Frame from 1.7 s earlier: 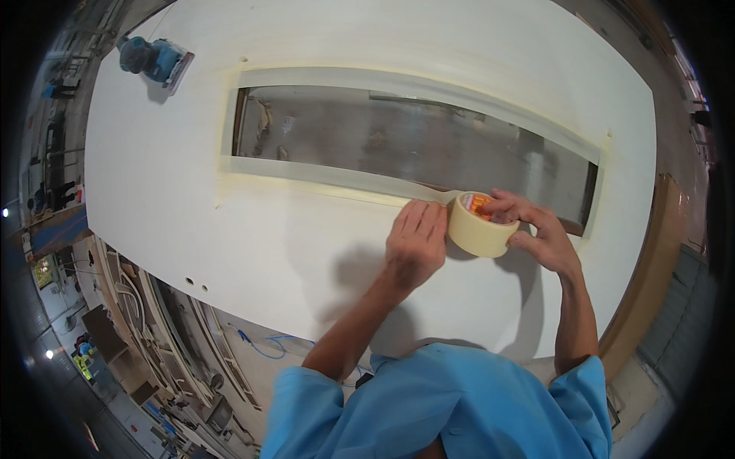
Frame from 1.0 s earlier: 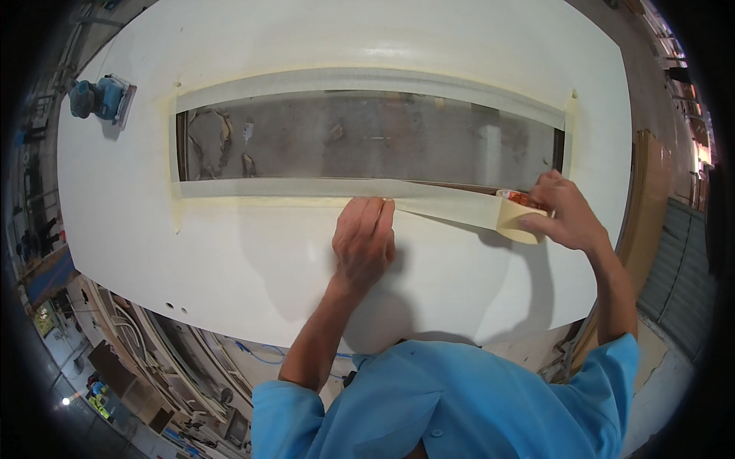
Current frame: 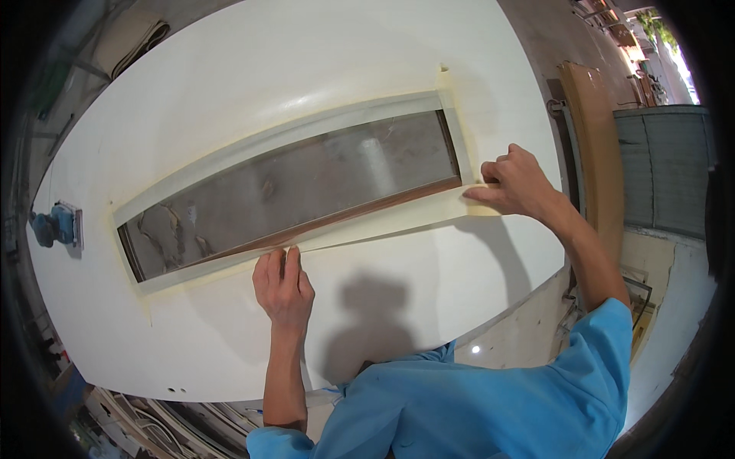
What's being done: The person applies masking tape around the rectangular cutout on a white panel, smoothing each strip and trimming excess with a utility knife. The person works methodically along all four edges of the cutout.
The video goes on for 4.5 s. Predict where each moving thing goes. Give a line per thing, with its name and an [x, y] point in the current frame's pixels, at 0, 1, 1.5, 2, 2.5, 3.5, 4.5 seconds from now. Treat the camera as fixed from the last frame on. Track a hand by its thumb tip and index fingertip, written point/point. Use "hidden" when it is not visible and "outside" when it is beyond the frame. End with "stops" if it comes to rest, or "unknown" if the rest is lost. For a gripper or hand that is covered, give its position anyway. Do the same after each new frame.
roll of masking tape: [482, 200] [505, 200] [505, 185] [487, 186] [511, 184] [497, 186] [535, 178]
long strip of masking tape: [301, 242] [345, 226] [348, 223] [329, 223] [312, 237] [339, 221] [328, 232]
left hand: [293, 268]/[294, 250] [388, 246]/[386, 225] [386, 242]/[386, 219] [335, 250]/[343, 228] [311, 266]/[307, 246] [388, 250]/[388, 226] [409, 204]/[399, 181]
right hand: [471, 196]/[499, 188] [494, 208]/[511, 197] [492, 179]/[510, 177] [490, 172]/[494, 178] [501, 167]/[519, 169] [485, 175]/[502, 175] [488, 177]/[488, 180]

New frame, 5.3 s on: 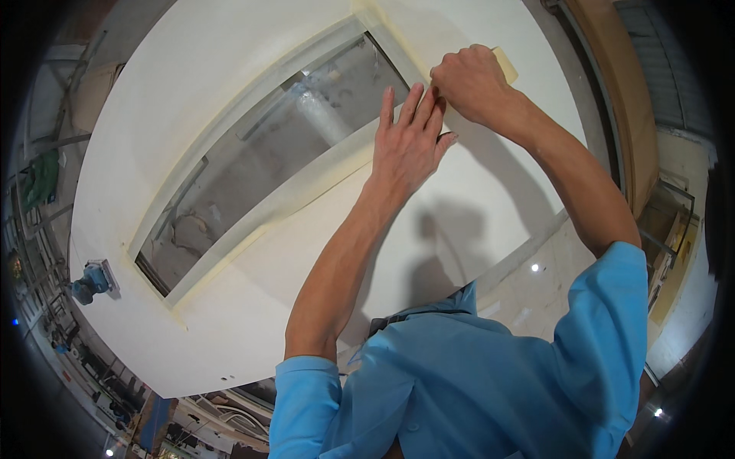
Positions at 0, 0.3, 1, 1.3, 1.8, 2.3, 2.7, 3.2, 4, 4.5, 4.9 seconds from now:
roll of masking tape: [503, 65] [503, 77] [518, 150] [535, 156] [562, 167] stops
long strip of masking tape: [299, 192] [292, 191] [289, 189] [280, 193] [279, 194] [281, 195] [289, 185] [296, 179] [295, 186] [302, 177] [302, 175]
left hand: [451, 134]/[439, 103] [453, 137]/[438, 106] [444, 156]/[432, 126] [254, 248]/[244, 240] [289, 240]/[271, 226] [283, 238]/[260, 223] [306, 226]/[290, 205] [330, 209]/[319, 189] [376, 166]/[374, 151] [374, 167]/[379, 146] [446, 135]/[437, 108]
right hand: [449, 91]/[453, 87] [444, 90]/[449, 87] [523, 144]/[526, 122] [494, 146]/[505, 117] [463, 89]/[468, 91] [502, 68]/[502, 82] [473, 82]/[473, 85] [464, 81]/[466, 81] [465, 79]/[469, 66] [586, 125]/[608, 113] [565, 138]/[579, 129]

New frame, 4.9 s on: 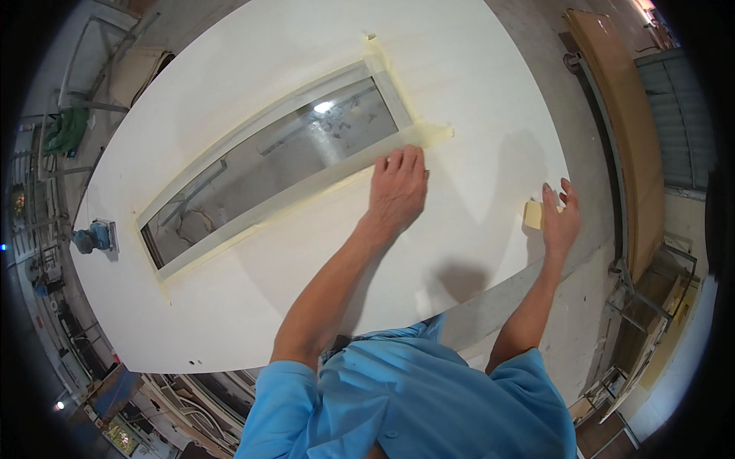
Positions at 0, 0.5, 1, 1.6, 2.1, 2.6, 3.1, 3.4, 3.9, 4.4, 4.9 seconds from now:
roll of masking tape: [534, 215] [534, 215] [531, 216] [538, 216] [291, 142] [298, 138] stops
long strip of masking tape: [301, 193] [291, 195] [291, 193] [290, 195] [279, 190] [294, 208] stops
left hand: [427, 175]/[421, 150] [398, 182]/[393, 162] [444, 179]/[418, 139] [373, 204]/[351, 167] [236, 248]/[214, 226] [253, 279]/[233, 254] [229, 275]/[219, 258] [200, 280]/[193, 267] [162, 301]/[155, 292] stops
right hand: [547, 188]/[564, 181] [543, 186]/[556, 180] [540, 187]/[552, 181] [542, 203]/[559, 186] [301, 160]/[296, 125] [275, 242]/[260, 228] [313, 217]/[300, 208] [266, 239]/[257, 228] [186, 293]/[179, 281] [177, 297]/[171, 288] [270, 246]/[257, 236]

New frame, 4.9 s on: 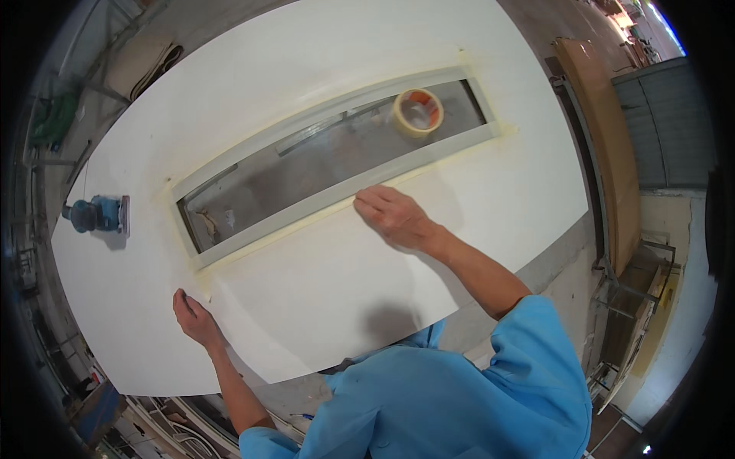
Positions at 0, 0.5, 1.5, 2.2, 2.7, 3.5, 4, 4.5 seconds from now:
left hand: [188, 299]/[180, 291] [341, 258]/[330, 243] [473, 180]/[479, 159] [485, 168]/[487, 144] [494, 151]/[484, 122] [492, 149]/[484, 124] [487, 145]/[484, 125] [484, 141]/[483, 122]
right hand: [373, 218]/[362, 205] [482, 164]/[480, 156] [493, 127]/[498, 129] [480, 100]/[485, 103] [468, 72]/[471, 76] [475, 85]/[478, 89] [475, 86]/[480, 91] [498, 135]/[502, 136]

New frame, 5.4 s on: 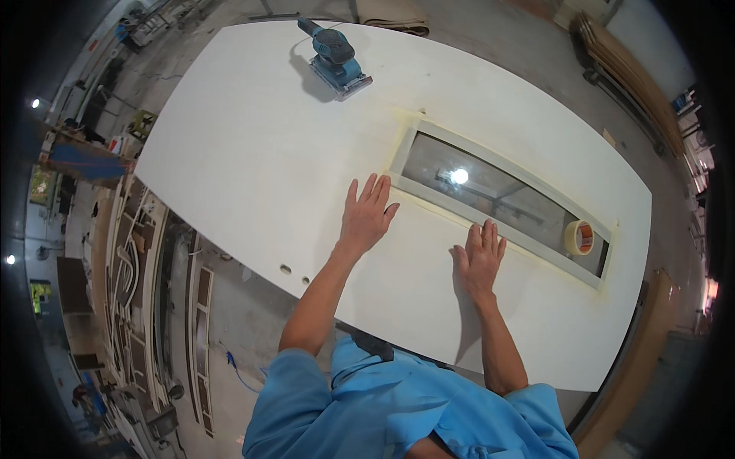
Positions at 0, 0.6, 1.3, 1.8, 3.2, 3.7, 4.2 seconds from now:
left hand: [396, 206]/[386, 179] [383, 215]/[390, 190] [402, 183]/[405, 154] [417, 138]/[423, 125] [237, 337]/[241, 333] [61, 350]/[55, 341] [43, 271]/[40, 265]
right hand: [458, 249]/[480, 226] [462, 244]/[483, 227] [462, 248]/[482, 230] [458, 246]/[479, 229] [307, 204]/[319, 190] [55, 315]/[36, 302] [39, 226]/[28, 216]

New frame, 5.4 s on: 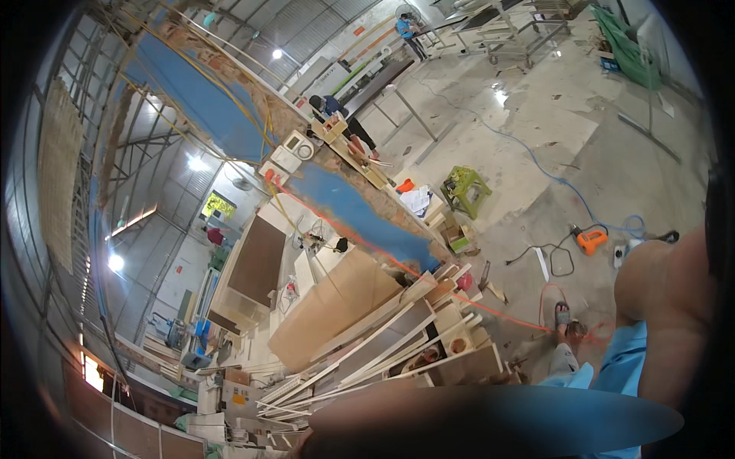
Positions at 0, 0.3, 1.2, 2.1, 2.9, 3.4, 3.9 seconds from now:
orange utility knife: hidden hidden [328, 122] [328, 122] [327, 124] [312, 125] [351, 142]
left hand: outside [506, 212]/[513, 199] [424, 96]/[425, 91] [391, 90]/[391, 88] [396, 79]/[394, 77] [410, 84]/[407, 82] [515, 89]/[512, 83]

